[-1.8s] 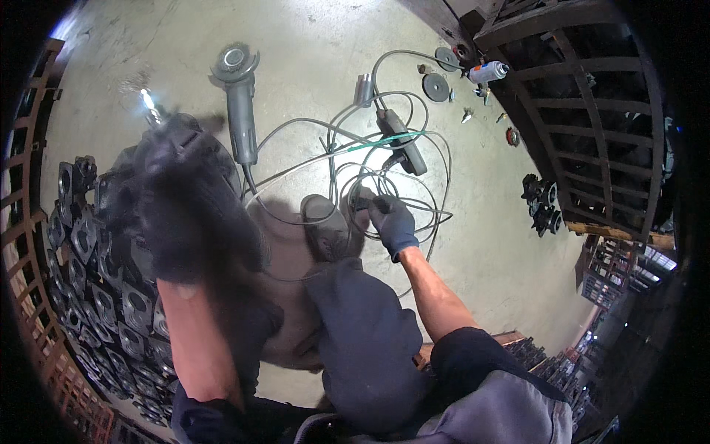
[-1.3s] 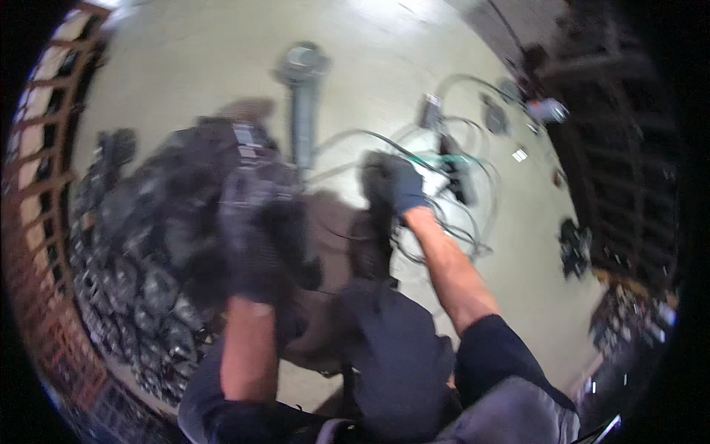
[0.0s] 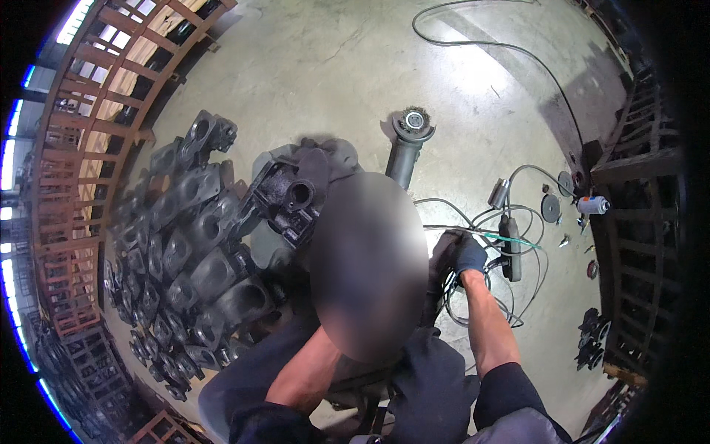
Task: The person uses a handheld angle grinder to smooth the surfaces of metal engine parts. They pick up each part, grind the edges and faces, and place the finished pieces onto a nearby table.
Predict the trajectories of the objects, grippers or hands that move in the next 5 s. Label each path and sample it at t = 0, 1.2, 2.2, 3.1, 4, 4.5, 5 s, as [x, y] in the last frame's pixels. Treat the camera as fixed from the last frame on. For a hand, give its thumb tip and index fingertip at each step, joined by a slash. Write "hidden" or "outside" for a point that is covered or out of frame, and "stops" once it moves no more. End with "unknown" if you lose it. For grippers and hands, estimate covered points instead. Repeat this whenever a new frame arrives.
straight die grinder: hidden hidden [317, 289] [297, 260] [297, 263] [285, 253] [288, 255]
left hand: [399, 254]/[382, 223] [362, 228]/[348, 209] [302, 283]/[318, 289] [298, 250]/[290, 251] [296, 264]/[300, 254] [289, 254]/[300, 242] [285, 243]/[297, 248]
right hand: [456, 242]/[458, 242] [374, 203]/[360, 229] [317, 237]/[317, 260] [312, 214]/[299, 216] [322, 221]/[298, 218] [316, 213]/[289, 210] [321, 214]/[298, 212]

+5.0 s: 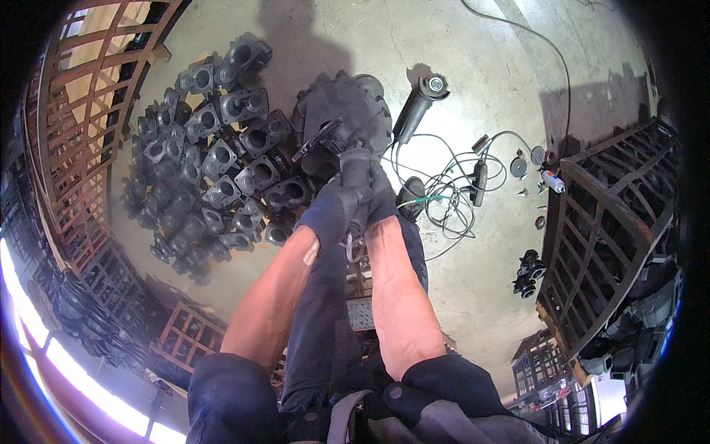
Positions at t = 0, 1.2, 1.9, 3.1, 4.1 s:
straight die grinder: [355, 186] [352, 193] [348, 194] [466, 137] [452, 137]
black flanged cast housing: [327, 142] [327, 142] [327, 142] [346, 148] [341, 154]
left hand: [364, 188]/[364, 186] [359, 197]/[358, 193] [357, 200]/[359, 198] [342, 131]/[343, 118] [337, 148]/[327, 142]
right hand: [371, 158]/[357, 155] [370, 162]/[351, 156] [364, 162]/[347, 159] [474, 113]/[474, 110] [464, 151]/[467, 151]

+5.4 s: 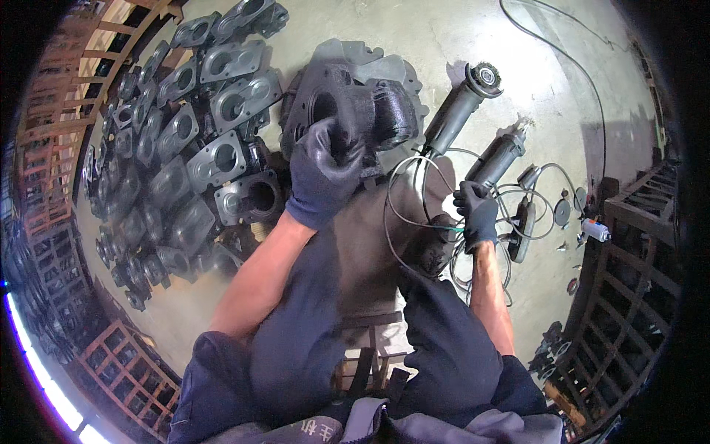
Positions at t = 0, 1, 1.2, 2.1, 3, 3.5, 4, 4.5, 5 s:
black flanged cast housing: [357, 113] [336, 124] [316, 147] [346, 114] [367, 104] [369, 106] [362, 107] [365, 108] [349, 112]
small metal cylinder: [529, 175] [529, 175] [529, 175] [528, 184] [353, 68] [346, 70] [325, 46] [335, 63] hidden
left hand: [357, 144]/[341, 122] [306, 112]/[308, 93] [299, 110]/[310, 99] [319, 97]/[330, 84] [348, 85]/[353, 83] [345, 90]/[352, 86] [340, 79]/[346, 83] [339, 86]/[346, 81] [332, 88]/[346, 86]
right hand: [465, 183]/[460, 185] [526, 238]/[522, 243] [534, 198]/[533, 201] [524, 188]/[527, 185] [367, 57]/[401, 48] [351, 70]/[372, 49] [320, 19]/[336, 43] outside/[345, 12] [452, 151]/[453, 157]

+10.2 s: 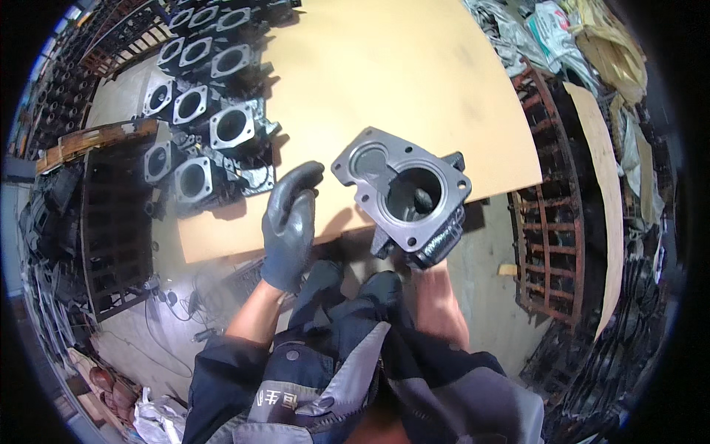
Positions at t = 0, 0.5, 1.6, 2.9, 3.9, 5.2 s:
black flanged cast housing: [408, 198] [394, 138] [312, 40] [285, 39] hidden hidden
black flanged cast housing: hidden hidden hidden hidden [305, 394] [301, 342]
left hand: [305, 193]/[312, 169] [302, 200]/[297, 186] [307, 209]/[298, 194] [315, 214]/[308, 202] [284, 260]/[279, 260] [309, 331]/[307, 334]
right hand: [415, 203]/[415, 186] [390, 152]/[391, 137] [321, 31]/[322, 22] [283, 22]/[280, 23] [228, 187]/[226, 183] [236, 345]/[234, 343]

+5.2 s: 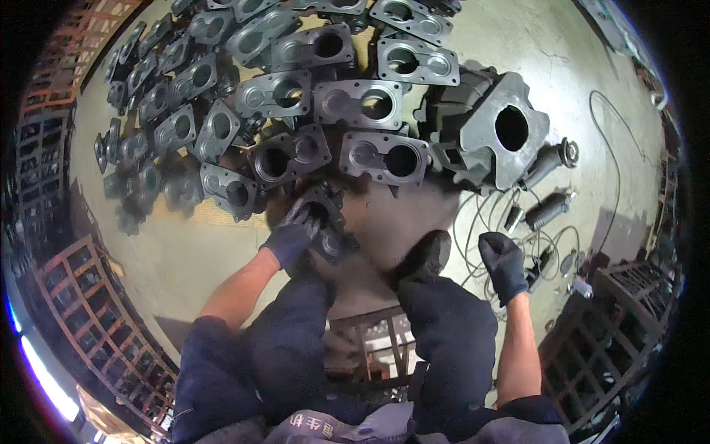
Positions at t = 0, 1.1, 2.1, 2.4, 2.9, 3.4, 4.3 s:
angle grinder with wire brush: [548, 163] [548, 163] [548, 163] [548, 163] [548, 163] [548, 163] [555, 202]
black flanged cast housing: [321, 222] [528, 183] [519, 135] [508, 146] [486, 137] [489, 120] [488, 124]
left hand: [308, 233]/[317, 217] [527, 135]/[506, 140] [549, 143]/[547, 108] [539, 132]/[522, 114] [523, 105]/[530, 104] [514, 95]/[506, 92] [540, 252]/[529, 215]
right hand: [481, 244]/[484, 239] [565, 219]/[551, 195] [526, 161]/[526, 148] [530, 162]/[524, 148] [522, 165]/[514, 156] [547, 205]/[549, 209] [552, 213]/[547, 207]

